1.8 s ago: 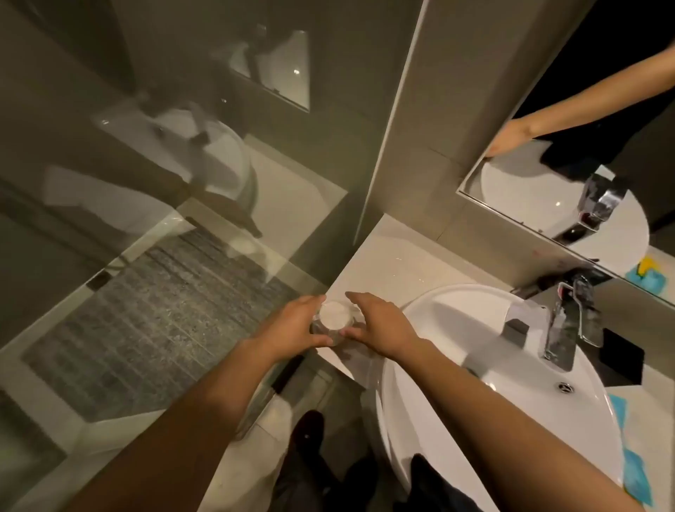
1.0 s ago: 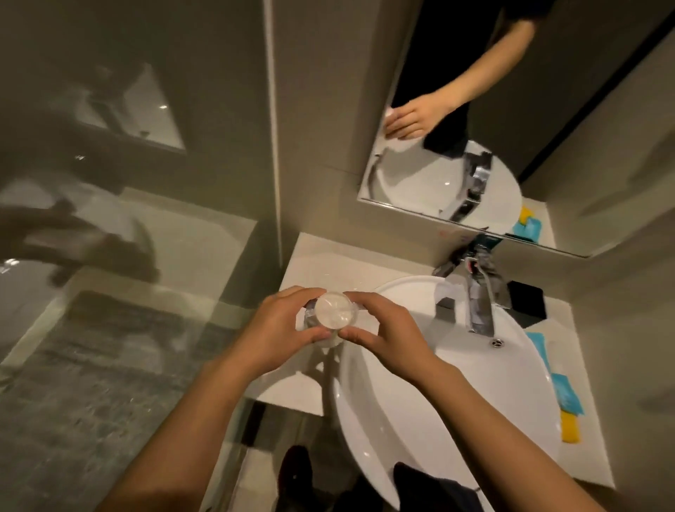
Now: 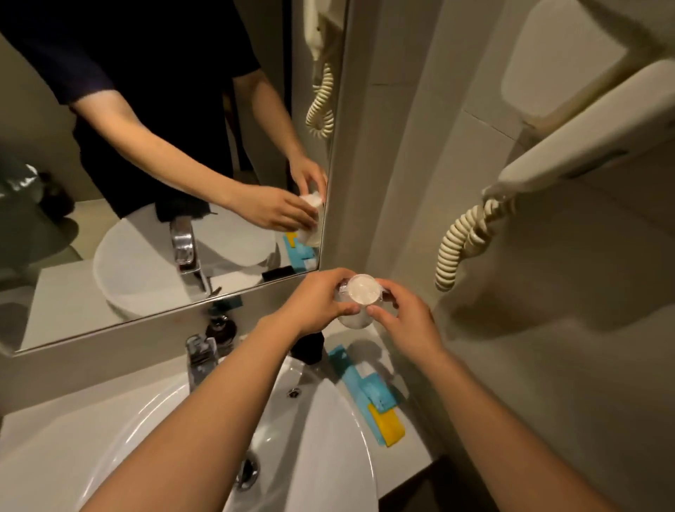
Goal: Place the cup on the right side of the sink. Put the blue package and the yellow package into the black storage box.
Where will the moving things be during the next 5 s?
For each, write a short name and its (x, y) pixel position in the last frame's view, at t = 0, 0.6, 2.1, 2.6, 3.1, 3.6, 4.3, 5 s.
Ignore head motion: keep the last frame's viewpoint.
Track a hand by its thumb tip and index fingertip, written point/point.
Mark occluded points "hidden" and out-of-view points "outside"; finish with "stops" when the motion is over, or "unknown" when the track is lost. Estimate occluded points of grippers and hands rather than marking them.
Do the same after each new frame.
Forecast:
plastic-wrapped white cup: (360, 299) (353, 292) (347, 313) stops
long blue package: (353, 389) (353, 389) (353, 389) (354, 394) (356, 390) (340, 305) (289, 309) (288, 309)
left hand: (359, 314)/(360, 283) (349, 312)/(345, 290) (277, 358)/(257, 343) (280, 362)/(254, 346) stops
right hand: (369, 310)/(372, 284) (355, 311)/(357, 293) (346, 363)/(353, 347) (335, 366)/(343, 355) (336, 359)/(351, 364) (345, 286)/(347, 288) (289, 296)/(291, 296) (339, 318)/(342, 315)

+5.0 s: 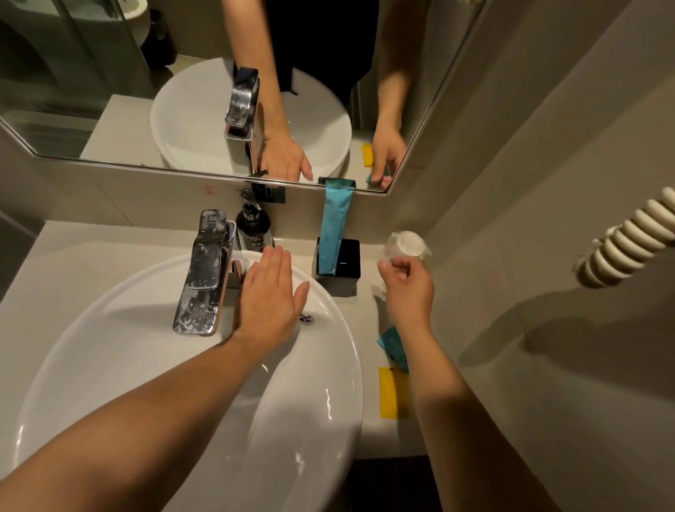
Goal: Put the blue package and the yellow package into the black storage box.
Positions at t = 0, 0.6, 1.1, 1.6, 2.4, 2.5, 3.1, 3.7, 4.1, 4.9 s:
small yellow packet: (393, 393) (393, 393) (393, 393) (393, 393) (393, 393) (393, 393) (393, 393) (374, 344) (376, 330) (330, 261)
long white package with black label: hidden (396, 308) (388, 313) (409, 288) (362, 217) (355, 224) (346, 235) (351, 228) stops
right hand: (386, 261)/(392, 261) (388, 312)/(405, 311) (389, 307)/(403, 314) (415, 267)/(419, 281) (380, 183)/(381, 197) (365, 194)/(369, 207) (357, 213)/(362, 215) (371, 334)/(385, 324) (390, 312)/(386, 315) (343, 247)/(341, 253)

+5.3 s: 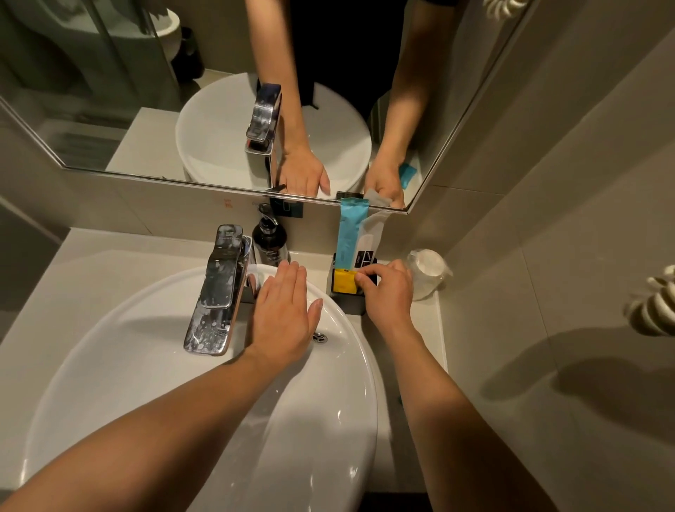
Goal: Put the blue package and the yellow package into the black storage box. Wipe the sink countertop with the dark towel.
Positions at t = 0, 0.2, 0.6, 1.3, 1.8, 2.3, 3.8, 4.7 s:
small blue packet: (423, 420) (423, 420) (423, 420) (420, 433) (393, 282) (359, 279) (353, 286) (353, 286)
left hand: (317, 298)/(299, 268) (317, 299)/(298, 268) (315, 299)/(296, 271) (314, 298)/(296, 270) (314, 300)/(296, 270) (313, 301)/(296, 271) (225, 450)/(230, 427) outside
right hand: (358, 272)/(359, 271) (356, 273)/(357, 266) (406, 324)/(405, 319) (425, 393)/(427, 397) (410, 265)/(407, 272) (374, 266)/(373, 270) (258, 482)/(266, 484) outside

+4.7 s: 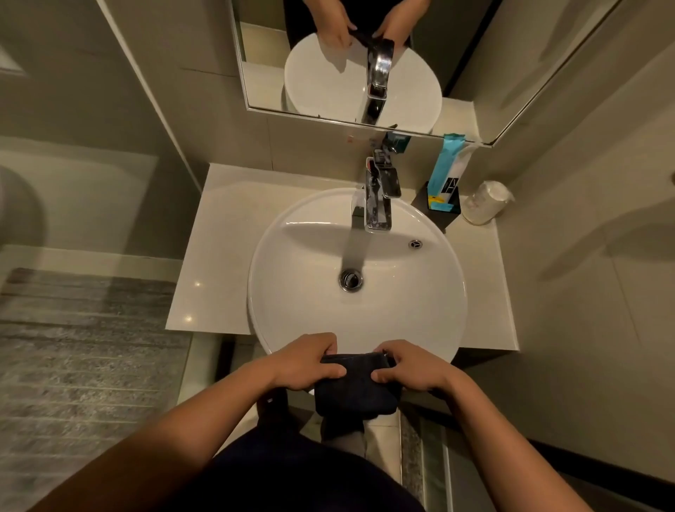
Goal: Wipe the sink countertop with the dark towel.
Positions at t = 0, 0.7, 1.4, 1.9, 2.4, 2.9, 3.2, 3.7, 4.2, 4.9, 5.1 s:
dark folded towel: (355, 384) (252, 273) (237, 183) (237, 185) (235, 185) (229, 195) (221, 208) (204, 254) (194, 301) (183, 271) (201, 216)
left hand: (345, 370)/(329, 363) (219, 254)/(230, 248) (225, 190)/(216, 180) (271, 215)/(268, 188) (255, 194)/(256, 184) (248, 213)/(247, 195) (238, 221)/(241, 210) (218, 268)/(223, 257) (204, 317)/(209, 301) (144, 240)/(174, 239) (181, 191)/(198, 190)
right hand: (371, 374)/(374, 367) (278, 247)/(276, 258) (277, 191)/(295, 179) (283, 204)/(316, 184) (284, 205)/(316, 185) (284, 207)/(317, 188) (283, 206)/(317, 188) (269, 219)/(318, 190) stops

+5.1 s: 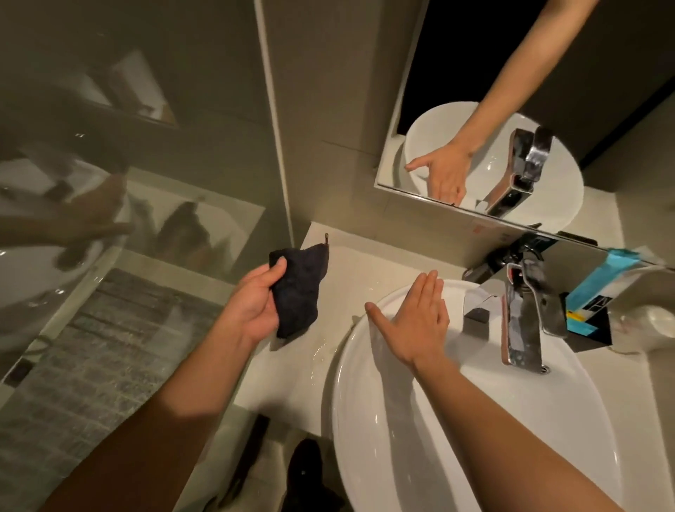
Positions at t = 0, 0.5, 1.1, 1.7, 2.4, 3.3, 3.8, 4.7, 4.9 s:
dark folded towel: (298, 287) (357, 258) (353, 258) (314, 324) (297, 425) (340, 253) (408, 255) (327, 307) (310, 333)
left hand: (288, 262)/(302, 261) (375, 292)/(380, 259) (369, 276)/(374, 262) (329, 349)/(336, 329) (315, 453)/(317, 434) (339, 231)/(350, 235) (415, 285)/(431, 274) (344, 336)/(354, 310) (329, 366)/(337, 337)

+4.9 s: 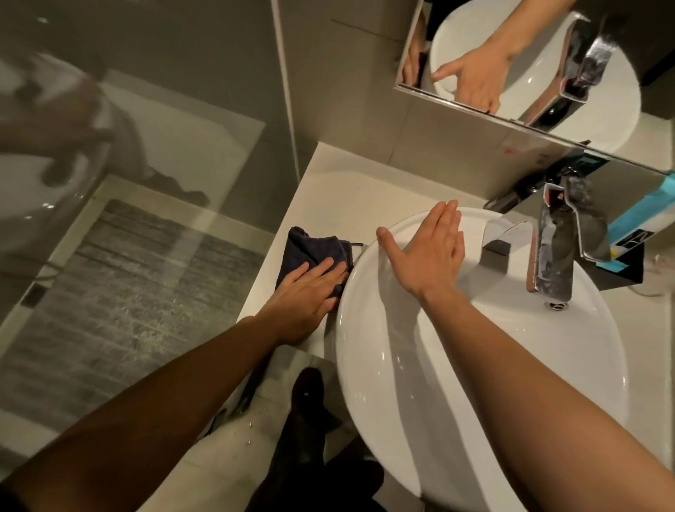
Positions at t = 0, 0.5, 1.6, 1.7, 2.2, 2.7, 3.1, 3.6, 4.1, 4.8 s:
dark folded towel: (315, 260) (294, 321) outside outside outside outside (649, 318) (638, 315) (639, 333) (638, 419)
left hand: (334, 294)/(344, 266) (323, 355)/(326, 321) (502, 493)/(545, 488) outside outside outside (604, 306)/(603, 283) (603, 279)/(562, 230) (592, 277)/(552, 233) (596, 281)/(559, 234)
right hand: (384, 229)/(444, 207) (383, 229)/(445, 208) outside outside outside outside (656, 343)/(667, 324) (603, 313)/(659, 308) (619, 344)/(661, 334) (619, 434)/(663, 420)

